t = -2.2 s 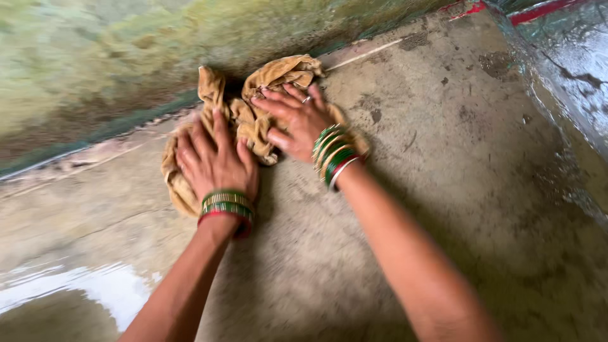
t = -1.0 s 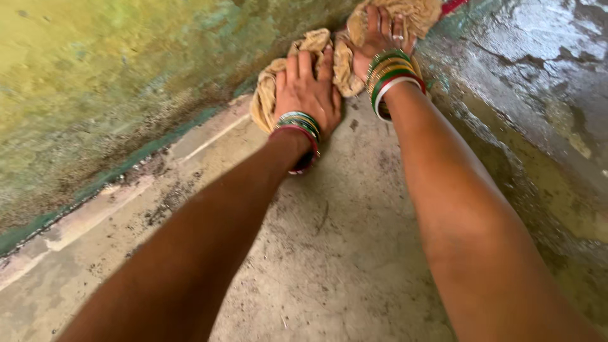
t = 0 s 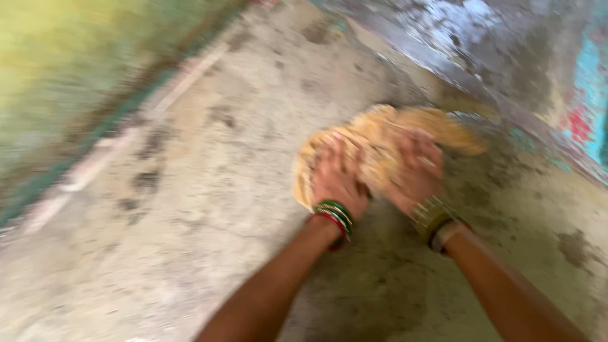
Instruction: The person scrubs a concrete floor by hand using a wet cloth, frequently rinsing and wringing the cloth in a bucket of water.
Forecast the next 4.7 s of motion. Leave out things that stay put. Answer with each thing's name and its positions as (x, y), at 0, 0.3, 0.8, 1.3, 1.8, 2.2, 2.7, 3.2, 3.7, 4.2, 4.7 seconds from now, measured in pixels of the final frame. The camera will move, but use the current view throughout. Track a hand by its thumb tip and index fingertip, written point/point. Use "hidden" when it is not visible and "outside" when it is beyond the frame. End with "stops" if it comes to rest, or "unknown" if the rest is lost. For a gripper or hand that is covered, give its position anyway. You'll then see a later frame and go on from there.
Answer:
tan cleaning cloth: (377, 150) (376, 93) (480, 195) (482, 172) (551, 286) (502, 302) (452, 258) outside (345, 187) (253, 329) (170, 183)
left hand: (362, 185)/(357, 147) (376, 115)/(371, 87) (479, 227)/(464, 220) (496, 206)/(470, 154) (544, 330)/(550, 282) (480, 336)/(484, 286) (433, 279)/(423, 221) outside (332, 236)/(320, 183) outside (152, 245)/(122, 202)
right hand: (397, 166)/(419, 132) (392, 105)/(402, 75) (482, 210)/(504, 189) (518, 201)/(540, 176) (571, 306)/(598, 290) (493, 315)/(553, 303) (471, 271)/(518, 266) outside (380, 199)/(397, 173) (294, 308)/(278, 264) (204, 159)/(215, 138)

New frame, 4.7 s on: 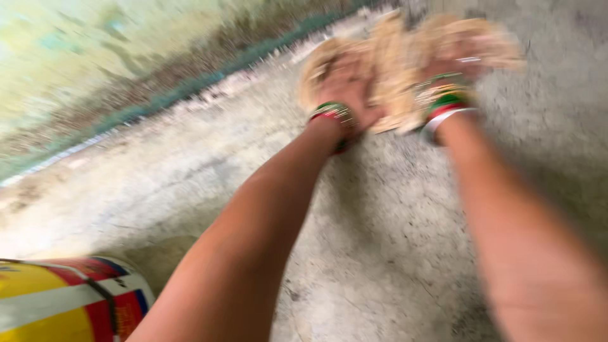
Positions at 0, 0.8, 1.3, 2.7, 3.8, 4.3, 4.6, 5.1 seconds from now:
tan cleaning cloth: (399, 71) (464, 305) (394, 232) outside outside outside outside outside
left hand: (386, 111)/(373, 64) outside/(438, 291) (369, 262)/(366, 199) outside outside outside outside outside
right hand: (421, 66)/(441, 49) (499, 320)/(502, 284) (432, 264)/(445, 212) outside outside outside outside outside

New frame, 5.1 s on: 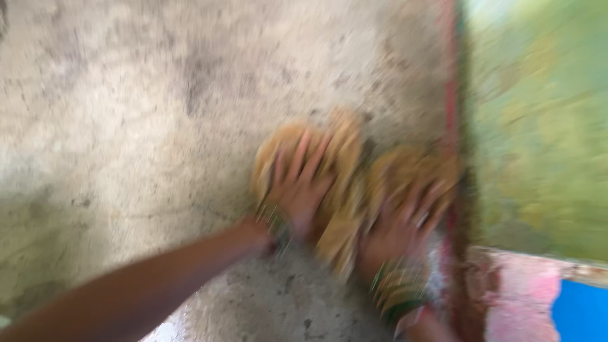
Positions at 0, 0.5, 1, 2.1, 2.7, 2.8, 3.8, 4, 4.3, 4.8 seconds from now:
tan cleaning cloth: (348, 190) (212, 62) (259, 173) (332, 256) (158, 329) outside outside outside outside outside
white and yellow paint bucket: outside outside outside outside outside outside outside outside (67, 289) (191, 269)
left hand: (308, 212)/(331, 173) (206, 91)/(167, 48) (226, 256)/(193, 196) outside/(287, 273) outside outside outside outside outside outside
right hand: (354, 215)/(394, 169) (216, 81)/(232, 22) (297, 133)/(318, 85) (350, 267)/(395, 243) outside/(146, 331) outside outside outside outside outside

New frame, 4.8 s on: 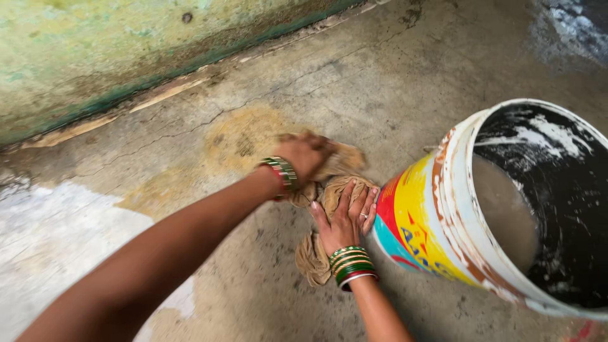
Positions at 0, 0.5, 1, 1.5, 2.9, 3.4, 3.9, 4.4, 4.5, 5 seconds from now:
tan cleaning cloth: (328, 195) (257, 143) (312, 78) (181, 106) (140, 245) (248, 210) (234, 100) (215, 218) (221, 198) (68, 172)
white and yellow paint bucket: (499, 209) (448, 210) stops
left hand: (315, 165)/(334, 146) (245, 165)/(235, 134) (299, 104)/(308, 64) (154, 162)/(166, 148) (110, 284)/(86, 251) (194, 181)/(191, 138) (212, 95)/(217, 75) (192, 229)/(194, 197) (203, 215)/(209, 185) (39, 182)/(38, 143)
right hand: (313, 206)/(353, 184) (257, 126)/(269, 96) (311, 50)/(335, 40) (181, 94)/(190, 72) (153, 285)/(151, 267) (292, 180)/(295, 159) (244, 91)/(271, 72) (242, 232)/(228, 205) (252, 196)/(244, 166) (77, 186)/(73, 156)

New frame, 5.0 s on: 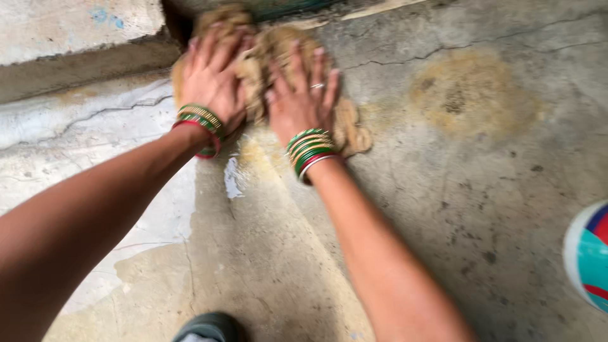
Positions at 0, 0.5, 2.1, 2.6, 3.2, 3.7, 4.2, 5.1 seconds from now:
tan cleaning cloth: (261, 76) (421, 237) (391, 309) outside outside outside (591, 341) (301, 159)
white and yellow paint bucket: (591, 256) (591, 256) (591, 256) (591, 256) outside outside (588, 285) (264, 150)
left hand: (245, 81)/(252, 35) (421, 260)/(434, 204) (402, 330)/(426, 319) outside outside outside outside/(558, 297) (316, 99)/(303, 89)
right hand: (269, 95)/(272, 59) (430, 265)/(430, 234) outside/(430, 339) unknown

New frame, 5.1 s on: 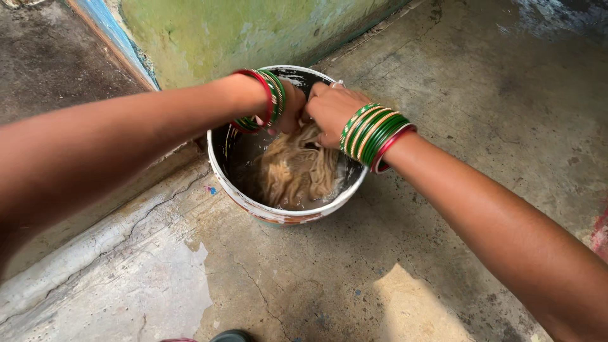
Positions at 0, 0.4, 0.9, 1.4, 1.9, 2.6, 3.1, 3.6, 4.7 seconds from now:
tan cleaning cloth: (298, 166) (311, 145) (295, 138) (309, 165) (298, 154) (313, 116) (307, 119) (310, 123) (315, 138)
left hand: (292, 137)/(282, 138) (298, 170)/(283, 161) (285, 140)/(268, 137) (292, 152)/(270, 149) (312, 96)/(303, 116) (300, 59)/(340, 78) (287, 68)/(309, 79) (309, 78)/(317, 78) (336, 107)/(334, 105)
right hand: (323, 140)/(309, 117) (300, 187)/(291, 172) (314, 121)/(299, 117) (316, 164)/(306, 149) (304, 154)/(301, 142) (333, 92)/(339, 60) (332, 76)/(309, 84) (351, 75)/(309, 80) (344, 96)/(310, 94)

